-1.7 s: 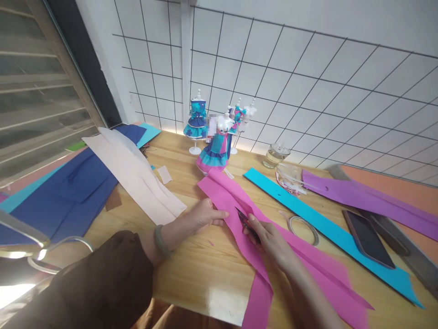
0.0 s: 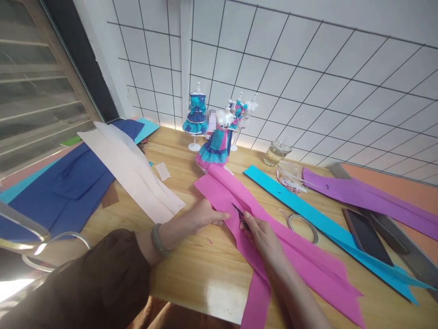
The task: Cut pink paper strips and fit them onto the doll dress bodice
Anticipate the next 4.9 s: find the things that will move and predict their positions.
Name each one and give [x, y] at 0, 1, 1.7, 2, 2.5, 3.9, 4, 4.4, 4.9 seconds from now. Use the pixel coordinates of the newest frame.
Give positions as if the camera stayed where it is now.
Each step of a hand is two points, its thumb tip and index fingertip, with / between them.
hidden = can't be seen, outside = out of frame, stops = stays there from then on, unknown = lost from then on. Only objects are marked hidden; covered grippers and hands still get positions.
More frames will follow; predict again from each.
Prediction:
narrow pink paper strip: [253, 259] [253, 259] [249, 258] [250, 258] [249, 257] [245, 256] stops
small black and yellow snips: [243, 218] [241, 216] [237, 214] [236, 213] [236, 212] [230, 206] [231, 206] [229, 205] [225, 199]
left hand: [232, 215]/[231, 207] [232, 211]/[231, 203] [231, 212]/[231, 202] [230, 212]/[230, 199] [229, 210]/[230, 199] [224, 204]/[224, 195] [224, 203]/[224, 195] [223, 198]/[221, 191] [222, 199]/[223, 189]
right hand: [244, 211]/[242, 230] [243, 213]/[242, 232] [241, 210]/[244, 231] [239, 210]/[245, 230] [238, 210]/[240, 228] [232, 206]/[241, 223] [232, 206]/[240, 223] [233, 203]/[241, 222] [228, 197]/[233, 216]

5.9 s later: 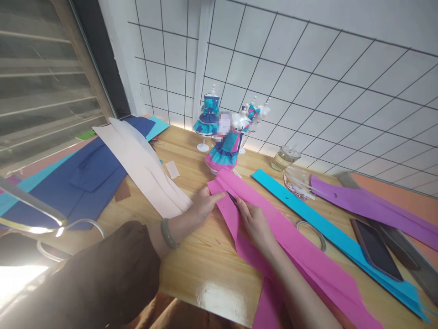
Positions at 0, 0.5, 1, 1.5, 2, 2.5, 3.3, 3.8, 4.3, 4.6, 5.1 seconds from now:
stack of pink paper sheets: [305, 256] [305, 256] [305, 256] [305, 256] [305, 256] [305, 256] [305, 256] [305, 256] [305, 256] [305, 256] [289, 245]
small black and yellow snips: [235, 201] [232, 196] [230, 194] [228, 193] [226, 191] [226, 191] [226, 190] [225, 186] [227, 187] [229, 187] [285, 212]
left hand: [229, 193]/[228, 189] [229, 196]/[227, 192] [229, 195]/[228, 189] [227, 193]/[227, 188] [227, 193]/[228, 187] [221, 185]/[222, 184] [220, 184]/[220, 177] stops
right hand: [239, 199]/[235, 216] [235, 194]/[234, 213] [234, 193]/[232, 209] [233, 193]/[231, 209] [230, 189]/[232, 206] [230, 189]/[225, 202] [230, 186]/[220, 198] [228, 184]/[224, 201] unknown

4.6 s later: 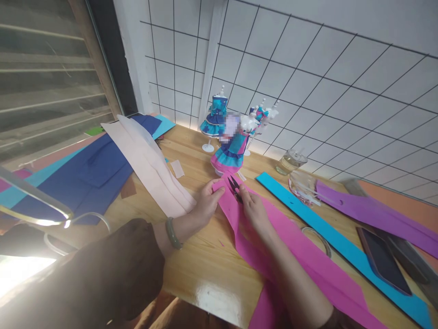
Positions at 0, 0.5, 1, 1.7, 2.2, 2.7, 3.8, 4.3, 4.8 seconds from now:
narrow pink paper strip: [250, 256] [258, 259] [260, 260] [259, 258] [255, 255] [253, 222] [249, 194] [264, 204] [270, 208]
stack of pink paper sheets: [307, 259] [294, 251] [336, 284] [361, 245] [345, 241] stops
small black and yellow snips: [235, 189] [290, 217] [276, 239] [314, 212] [317, 219] stops
left hand: [228, 188]/[228, 182] [226, 188]/[225, 181] [228, 188]/[225, 182] [229, 190]/[227, 187] [231, 189]/[230, 186] [220, 176]/[218, 172] [208, 169]/[202, 163] [268, 203]/[269, 194] [280, 196]/[286, 185]
right hand: [241, 185]/[234, 201] [280, 222]/[283, 214] [279, 244]/[273, 231] [310, 214]/[310, 205] [281, 206]/[276, 199] [258, 229]/[246, 216] [284, 202]/[283, 195] [275, 207]/[272, 192] [277, 205]/[269, 202]

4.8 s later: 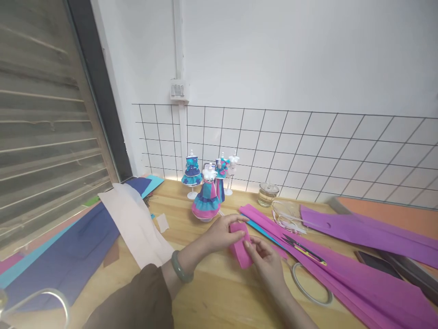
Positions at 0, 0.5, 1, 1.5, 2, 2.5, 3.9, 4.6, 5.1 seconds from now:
narrow pink paper strip: [241, 248] [232, 232] [225, 221] [224, 221] [217, 245] [216, 243] [230, 251] [225, 262] [227, 246]
left hand: [244, 233]/[249, 220] [225, 207]/[225, 198] [200, 188]/[197, 181] [192, 187]/[191, 185] [192, 194]/[190, 185] [194, 194]/[193, 185] [221, 250]/[222, 245] [226, 257]/[240, 233] [213, 241]/[217, 233]
right hand: [245, 243]/[242, 241] [239, 248]/[239, 256] [250, 240]/[249, 244] [255, 240]/[254, 242] [244, 256]/[240, 258] [246, 254]/[241, 256] [245, 248]/[246, 251] [233, 277]/[227, 266] [252, 259]/[259, 268]

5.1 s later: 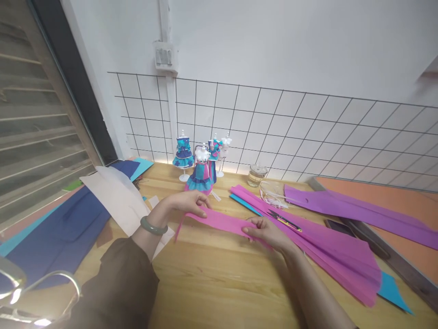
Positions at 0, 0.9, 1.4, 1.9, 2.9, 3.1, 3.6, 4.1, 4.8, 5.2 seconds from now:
narrow pink paper strip: [220, 221] [226, 212] [224, 210] [209, 240] [224, 219] [225, 217] [227, 211] [227, 207] [225, 205] [225, 204]
left hand: [207, 218]/[211, 211] [200, 209]/[193, 202] [188, 207]/[189, 201] unknown
right hand: [243, 231]/[249, 238] [270, 217]/[270, 217] [268, 218]/[267, 217] [241, 230]/[240, 231] [251, 222]/[255, 221] [258, 218]/[260, 217] [270, 216]/[270, 213] stops

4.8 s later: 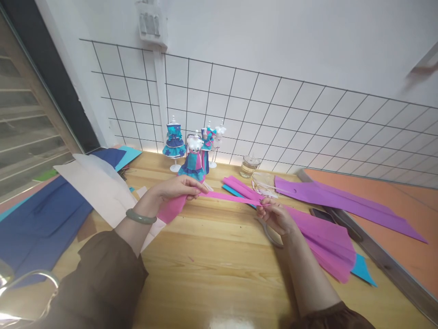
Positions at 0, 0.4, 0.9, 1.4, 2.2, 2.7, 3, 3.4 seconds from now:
narrow pink paper strip: [218, 196] [217, 195] [217, 195] [216, 194] [216, 198] [213, 201] [214, 204] [213, 209]
left hand: [202, 193]/[208, 193] [201, 191]/[207, 192] [201, 194]/[206, 193] [200, 193]/[203, 192] [199, 195]/[196, 197] [195, 198]/[196, 195] [192, 201]/[191, 200] [187, 207]/[187, 206]
right hand: [263, 206]/[264, 205] [264, 207]/[264, 205] [265, 206]/[265, 206] [265, 206]/[266, 206] [253, 207]/[256, 213] [246, 211]/[246, 212] [246, 210]/[249, 219] [243, 212]/[246, 223]

